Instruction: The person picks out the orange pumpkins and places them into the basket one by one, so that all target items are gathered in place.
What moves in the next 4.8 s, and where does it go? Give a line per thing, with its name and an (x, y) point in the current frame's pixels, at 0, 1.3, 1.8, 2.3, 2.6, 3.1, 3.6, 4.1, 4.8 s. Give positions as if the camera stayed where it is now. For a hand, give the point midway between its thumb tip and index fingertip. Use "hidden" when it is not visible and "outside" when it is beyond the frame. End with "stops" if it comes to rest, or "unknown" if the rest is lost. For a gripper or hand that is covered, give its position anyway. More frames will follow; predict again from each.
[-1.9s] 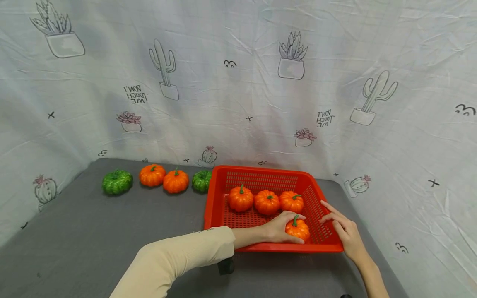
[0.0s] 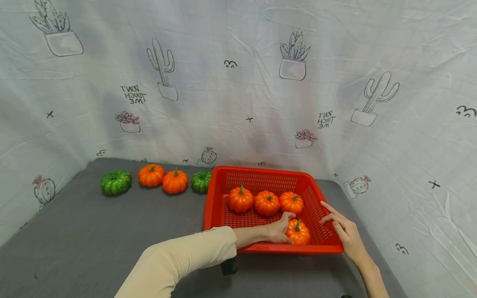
left hand: (295, 233) (296, 233) (297, 232) (276, 219) (241, 203) (189, 182) (168, 162) (167, 168) (172, 173)

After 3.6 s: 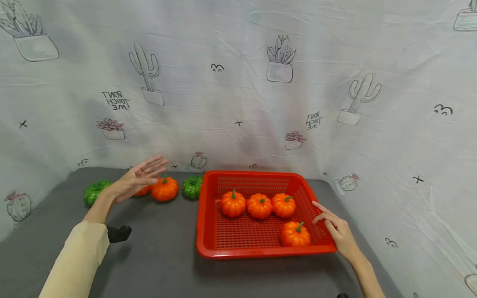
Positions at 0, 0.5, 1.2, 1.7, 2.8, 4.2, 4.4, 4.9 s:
orange pumpkin: (165, 190) (165, 190) (167, 192) (168, 199) (171, 198) (174, 199) (171, 197) (162, 194)
left hand: (155, 169) (155, 175) (161, 180) (164, 187) (174, 195) (177, 194) (174, 191) (166, 186)

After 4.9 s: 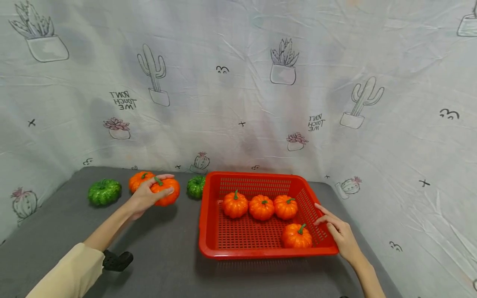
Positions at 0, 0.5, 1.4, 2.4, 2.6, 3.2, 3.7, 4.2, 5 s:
orange pumpkin: (165, 191) (172, 196) (222, 212) (258, 223) (263, 224) (269, 227) (273, 232) (271, 233) (269, 237)
left hand: (169, 184) (178, 189) (230, 207) (268, 222) (273, 224) (279, 227) (281, 232) (278, 234) (275, 241)

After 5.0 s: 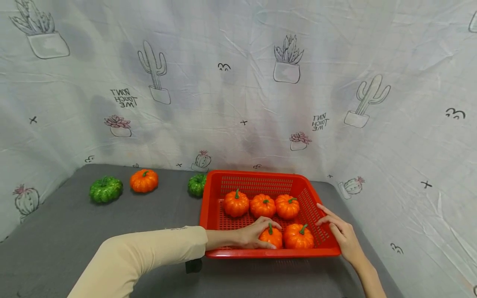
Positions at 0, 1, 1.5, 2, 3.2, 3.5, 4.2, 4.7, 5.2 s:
left hand: (277, 241) (276, 243) (277, 240) (275, 241) (273, 238) (273, 239) (272, 238) (272, 237) (269, 231)

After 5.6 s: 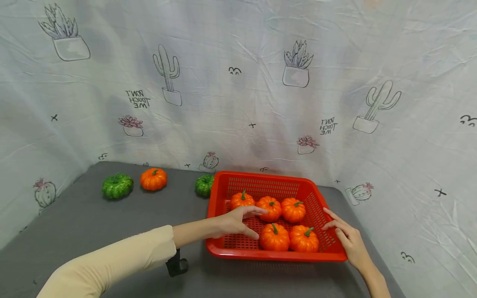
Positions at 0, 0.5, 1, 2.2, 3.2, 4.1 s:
orange pumpkin: (154, 179) (154, 179) (154, 179) (154, 179) (155, 179) (160, 187)
left hand: (262, 226) (238, 211) (196, 188) (145, 165) (148, 167) (161, 179)

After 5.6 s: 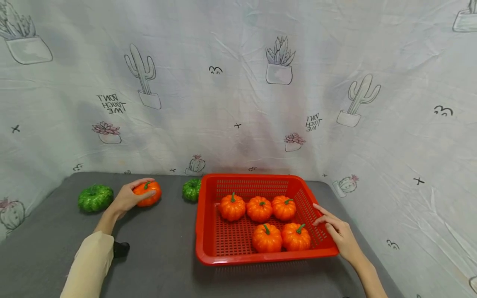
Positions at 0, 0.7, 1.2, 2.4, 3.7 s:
orange pumpkin: (147, 192) (151, 187) (158, 188) (194, 190) (228, 211)
left hand: (149, 186) (154, 180) (162, 180) (199, 185) (235, 207)

